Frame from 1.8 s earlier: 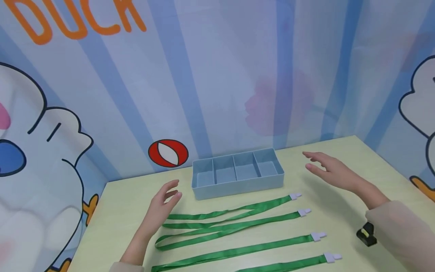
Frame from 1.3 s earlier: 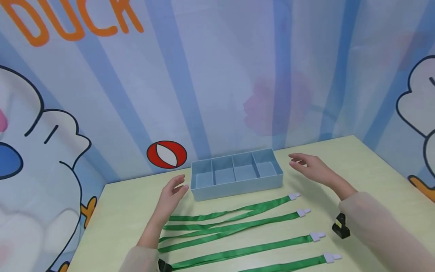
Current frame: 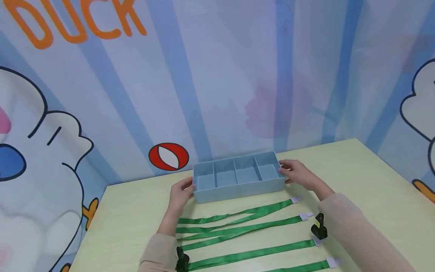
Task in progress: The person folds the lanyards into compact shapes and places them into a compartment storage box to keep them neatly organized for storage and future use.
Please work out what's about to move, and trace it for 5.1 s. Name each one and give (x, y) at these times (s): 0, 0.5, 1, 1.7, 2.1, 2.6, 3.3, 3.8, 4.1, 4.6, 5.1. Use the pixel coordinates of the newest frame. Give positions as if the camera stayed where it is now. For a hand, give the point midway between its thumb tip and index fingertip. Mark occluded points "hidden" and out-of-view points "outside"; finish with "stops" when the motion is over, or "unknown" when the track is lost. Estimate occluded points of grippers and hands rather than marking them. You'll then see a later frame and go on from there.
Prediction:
left hand: (196, 177) (196, 179) (195, 183) (195, 185) (193, 187) (179, 201) (175, 218) (173, 220) (173, 222) (171, 225) (169, 218)
right hand: (273, 163) (273, 164) (274, 166) (274, 168) (277, 162) (287, 168) (284, 191) (284, 196) (284, 196) (287, 198) (291, 197)

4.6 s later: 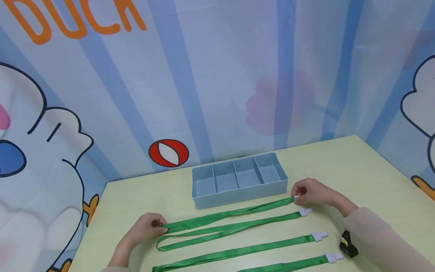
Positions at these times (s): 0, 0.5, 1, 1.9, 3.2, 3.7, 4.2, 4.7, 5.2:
green lanyard with white clip: (231, 214) (233, 210) (235, 203) (239, 195) (244, 198) (245, 201) (250, 203) (253, 205) (256, 197)
left hand: (172, 221) (169, 214) (169, 213) (167, 204) (169, 201) (184, 187) (211, 176) (234, 172) (244, 172)
right hand: (287, 195) (291, 193) (297, 185) (305, 176) (312, 169) (301, 161) (280, 159) (257, 162) (246, 168)

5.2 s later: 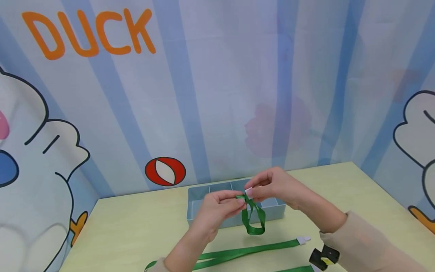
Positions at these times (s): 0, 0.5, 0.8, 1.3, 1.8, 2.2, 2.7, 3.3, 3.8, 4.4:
green lanyard with white clip: (254, 219) (256, 221) (253, 219) (253, 219) (254, 208) (253, 201) (256, 201) (257, 198) (247, 198) (246, 199)
left hand: (242, 192) (245, 194) (245, 193) (241, 191) (241, 186) (234, 185) (225, 190) (223, 195) (212, 192) (211, 192)
right hand: (244, 187) (241, 186) (241, 183) (247, 192) (249, 200) (262, 203) (277, 195) (281, 182) (282, 197) (282, 192)

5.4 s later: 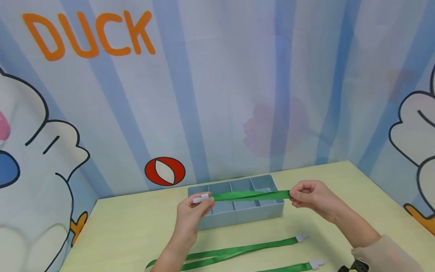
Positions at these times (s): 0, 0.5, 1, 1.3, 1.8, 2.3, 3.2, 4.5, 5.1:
green lanyard with white clip: (249, 196) (250, 197) (251, 197) (252, 201) (254, 206) (255, 206) (250, 202) (257, 199) (262, 200)
left hand: (212, 191) (216, 193) (221, 191) (224, 191) (238, 193) (246, 195) (249, 195) (244, 196) (247, 200)
right hand: (285, 190) (284, 190) (282, 187) (276, 187) (263, 191) (253, 195) (249, 195) (267, 190) (269, 188)

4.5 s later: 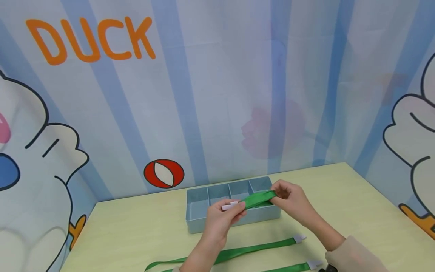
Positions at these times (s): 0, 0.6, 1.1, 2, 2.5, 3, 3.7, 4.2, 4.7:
right hand: (265, 191) (267, 189) (268, 201) (266, 190) (269, 193) (268, 194) (267, 196) stops

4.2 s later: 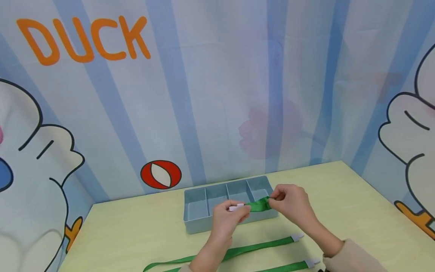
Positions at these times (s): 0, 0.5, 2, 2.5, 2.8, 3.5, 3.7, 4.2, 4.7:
green lanyard with white clip: (257, 206) (256, 203) (256, 203) (255, 204) (254, 201) (251, 198) stops
left hand: (246, 201) (247, 198) (242, 201) (242, 202) (245, 199) (243, 194) (245, 194) (252, 194) (249, 192)
right hand: (265, 196) (263, 197) (268, 193) (265, 197) (261, 198) (257, 199) (257, 194) (251, 192) (250, 193)

